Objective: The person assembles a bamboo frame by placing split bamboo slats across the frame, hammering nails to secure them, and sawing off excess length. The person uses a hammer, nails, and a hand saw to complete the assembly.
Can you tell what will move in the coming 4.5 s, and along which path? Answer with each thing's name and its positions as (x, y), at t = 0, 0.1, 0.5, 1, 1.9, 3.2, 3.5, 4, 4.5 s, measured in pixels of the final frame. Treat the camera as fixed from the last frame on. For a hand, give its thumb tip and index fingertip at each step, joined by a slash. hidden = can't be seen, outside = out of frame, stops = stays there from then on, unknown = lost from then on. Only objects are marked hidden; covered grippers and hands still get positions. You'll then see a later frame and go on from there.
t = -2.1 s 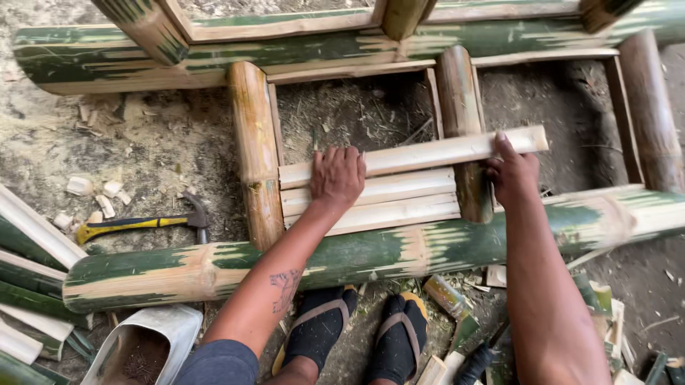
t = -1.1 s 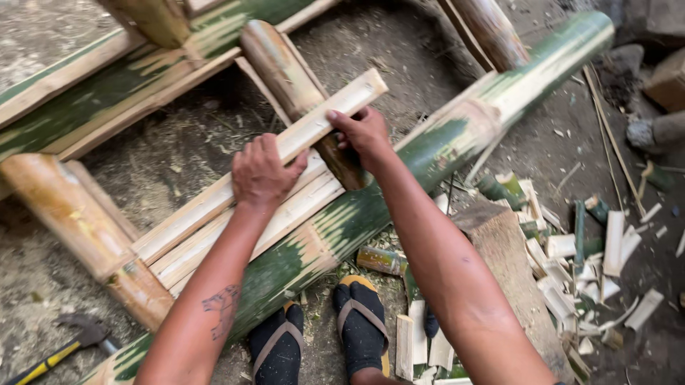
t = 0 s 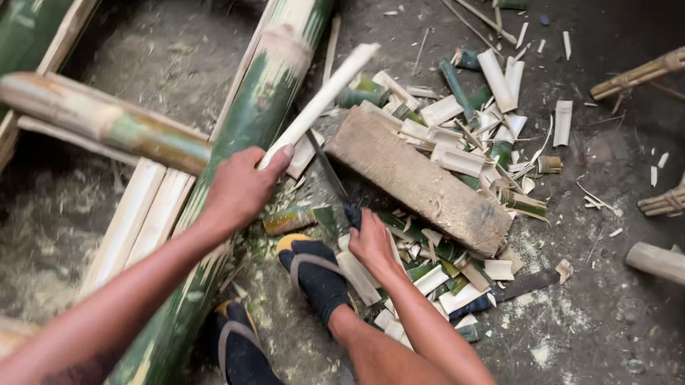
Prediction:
split bamboo slat: (273, 155) (267, 146) (290, 182) (362, 190) (377, 182) (354, 180) (361, 185) (334, 224) (332, 207)
machete with dark handle: (334, 182) (323, 184) (386, 159) (392, 122) (423, 111) (392, 119) (404, 130) (390, 152) (378, 143)
left hand: (286, 149)/(262, 175) (273, 141)/(264, 168) (297, 166)/(297, 197) (376, 170)/(363, 198) (352, 221)/(350, 209) (335, 208)/(327, 212) (339, 207)/(336, 211) (340, 218)/(335, 203) (350, 220)/(335, 233)
right hand: (349, 229)/(361, 210) (349, 236)/(359, 216) (374, 244)/(377, 226) (385, 199)/(396, 188) (391, 195)/(402, 191) (378, 196)/(388, 190) (380, 192)/(390, 190) (376, 197)/(382, 195) (377, 207)/(386, 202)

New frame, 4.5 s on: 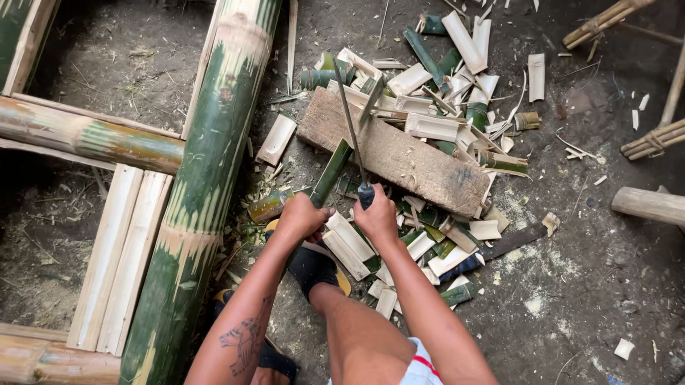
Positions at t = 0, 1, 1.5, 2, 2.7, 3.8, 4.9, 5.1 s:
split bamboo slat: (314, 203) (37, 243) (69, 234) (29, 267) stops
machete with dark handle: (351, 134) (305, 163) stops
left hand: (333, 214)/(319, 228) (28, 236)/(43, 223) (52, 290)/(43, 286) outside outside outside outside outside
right hand: (358, 198)/(367, 193) (84, 217)/(34, 192) (69, 215)/(71, 199) (14, 340)/outside outside outside outside outside

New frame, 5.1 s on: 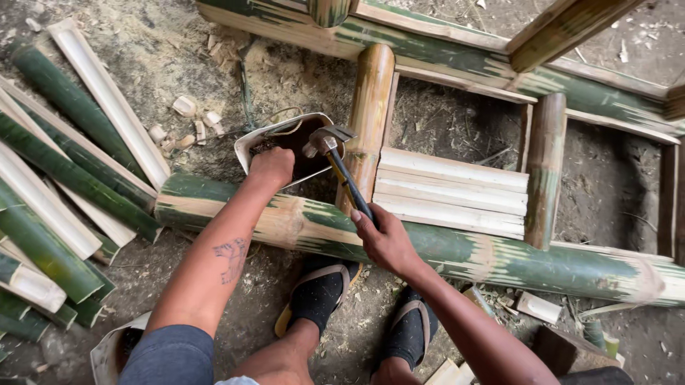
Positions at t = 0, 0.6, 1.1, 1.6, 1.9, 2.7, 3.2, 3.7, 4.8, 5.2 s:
yellow and black claw hammer: (349, 184) (353, 187) (503, 226) (563, 247) (546, 235) (570, 246) (573, 239) (556, 223) (445, 194) (373, 201)
white plastic nail container: (285, 150) (269, 150) stops
left hand: (284, 167)/(286, 165) (291, 157)/(290, 155) (434, 143)/(442, 139) (530, 186)/(529, 183) (532, 188)/(529, 185) (515, 163)/(488, 182) (514, 165)/(484, 186) (514, 165)/(488, 185) (352, 151)/(354, 150) (278, 168)/(279, 136)
right hand: (352, 214)/(358, 228) (358, 216)/(365, 233) (507, 254)/(496, 258) (566, 270)/(548, 272) (557, 258)/(546, 266) (577, 271)/(566, 273) (574, 257)/(562, 262) (555, 253)/(546, 263) (458, 222)/(451, 237) (388, 231)/(390, 237)

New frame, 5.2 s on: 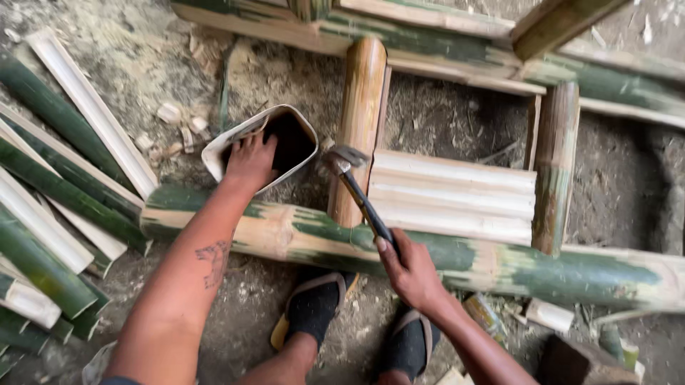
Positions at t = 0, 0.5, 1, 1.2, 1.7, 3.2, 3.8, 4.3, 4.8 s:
yellow and black claw hammer: (366, 209) (353, 200) (364, 202) (373, 202) (408, 211) (427, 209) (407, 214) (415, 206) (427, 224)
left hand: (272, 178)/(270, 146) (269, 161)/(267, 160) (264, 148)/(267, 148) (268, 147)/(268, 149) (324, 147)/(326, 140) (381, 191)/(378, 158) (381, 191)/(374, 137) (382, 191)/(373, 134) (372, 180)/(377, 165)
right hand: (380, 241)/(384, 246) (363, 236)/(367, 248) (373, 238)/(370, 246) (382, 239)/(376, 244) (411, 242)/(412, 254) (422, 247)/(416, 252) (407, 246)/(412, 254) (418, 235)/(425, 241) (433, 265)/(454, 252)

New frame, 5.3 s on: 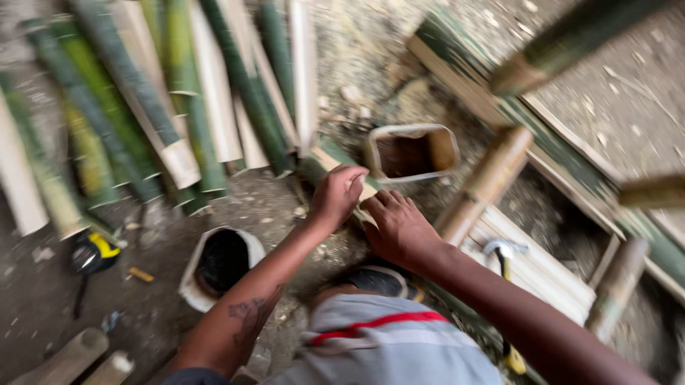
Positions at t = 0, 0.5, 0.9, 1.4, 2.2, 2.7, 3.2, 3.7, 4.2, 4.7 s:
split bamboo slat: (304, 70) (304, 70) (289, 69) (434, 60) (573, 242) (571, 244) (585, 258) (590, 261) (632, 308) outside
left hand: (362, 177)/(364, 171) (291, 147)/(289, 151) (300, 105)/(286, 113) (383, 115)/(373, 90) (540, 231)/(528, 213) (525, 231)/(516, 211) (581, 287)/(570, 263) (575, 287)/(561, 260) (627, 336)/(608, 300) outside
right hand: (367, 228)/(366, 209) (303, 186)/(306, 180) (315, 183)/(314, 180) (438, 192)/(437, 185) (603, 283)/(622, 299) (594, 281)/(609, 300) (603, 288)/(619, 309) (603, 288)/(616, 307) outside outside

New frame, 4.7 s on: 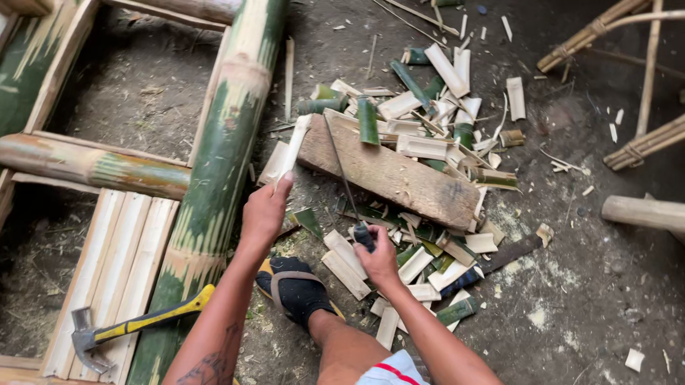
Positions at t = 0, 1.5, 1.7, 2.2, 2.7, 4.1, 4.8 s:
split bamboo slat: (276, 187) (319, 211) (311, 212) (310, 215) (303, 212) (297, 223) (149, 253)
machete with dark handle: (345, 182) (342, 122) (334, 153) (324, 142) (322, 133) (333, 131) (294, 159)
left hand: (289, 174)/(283, 201) (311, 238)/(309, 232) (308, 235)/(305, 234) (305, 229)/(303, 229) (298, 232)/(300, 231) (310, 224)/(299, 226) (166, 272)/(141, 249)
right hand: (357, 245)/(370, 231) (348, 202)/(358, 190) (341, 203)/(351, 190) (343, 205)/(350, 189) (334, 207)/(343, 192) (343, 193)/(353, 185) (213, 227)/(167, 203)

